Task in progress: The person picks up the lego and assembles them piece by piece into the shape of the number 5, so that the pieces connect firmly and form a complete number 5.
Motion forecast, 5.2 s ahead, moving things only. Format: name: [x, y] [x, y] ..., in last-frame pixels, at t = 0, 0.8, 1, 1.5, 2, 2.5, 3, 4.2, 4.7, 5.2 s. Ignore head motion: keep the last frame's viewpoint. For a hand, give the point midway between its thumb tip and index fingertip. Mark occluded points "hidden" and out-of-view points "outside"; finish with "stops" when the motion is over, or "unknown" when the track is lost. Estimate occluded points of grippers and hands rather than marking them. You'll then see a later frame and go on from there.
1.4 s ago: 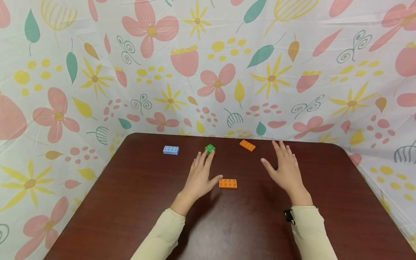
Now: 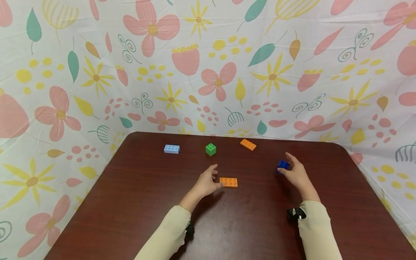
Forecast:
dark blue square lego brick: [283, 166] [283, 167] [282, 167] [277, 164] [267, 163] [257, 163] [250, 165] [237, 177] stops
right hand: [289, 161] [292, 166] [291, 166] [286, 163] [276, 162] [267, 162] [259, 164] [246, 175] stops

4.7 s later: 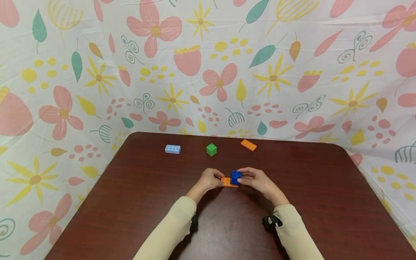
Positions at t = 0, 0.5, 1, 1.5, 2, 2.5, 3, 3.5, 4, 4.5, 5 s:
left hand: [231, 182] [231, 181] [231, 181] [231, 181] [231, 181] [231, 182] [227, 175] [207, 158] [186, 145] [176, 146] [178, 147]

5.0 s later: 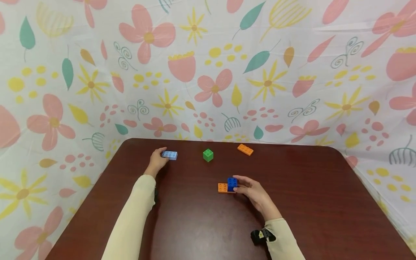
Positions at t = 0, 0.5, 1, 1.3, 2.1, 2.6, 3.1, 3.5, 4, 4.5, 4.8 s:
light blue rectangular lego brick: [170, 155] [170, 157] [173, 158] [175, 158] [190, 162] [199, 164] [207, 168] [214, 171] [223, 175] [228, 179] [229, 179]
left hand: [174, 153] [175, 157] [176, 158] [179, 158] [195, 162] [203, 164] [212, 168] [219, 171] [227, 174] [231, 178] [233, 179]

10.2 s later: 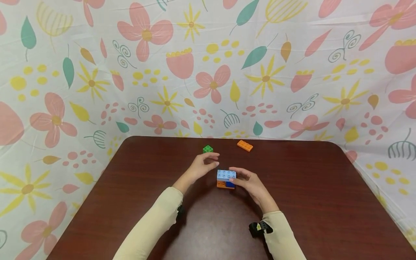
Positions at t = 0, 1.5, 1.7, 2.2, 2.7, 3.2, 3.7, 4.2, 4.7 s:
green square lego brick: [207, 149] [208, 152] [208, 152] [207, 153] [211, 156] [215, 162] [218, 168] stops
left hand: [226, 159] [215, 150] [214, 150] [212, 151] [215, 154] [220, 160] [223, 166] [228, 169] [229, 170]

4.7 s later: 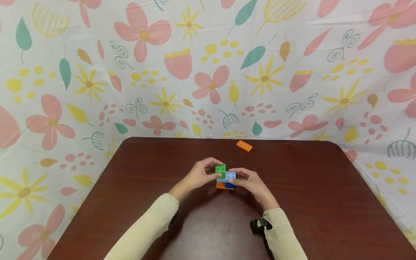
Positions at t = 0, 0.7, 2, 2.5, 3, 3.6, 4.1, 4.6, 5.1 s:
right hand: [236, 175] [236, 176] [236, 175] [239, 173] [246, 148] [256, 137] [252, 141] [251, 147] [251, 148]

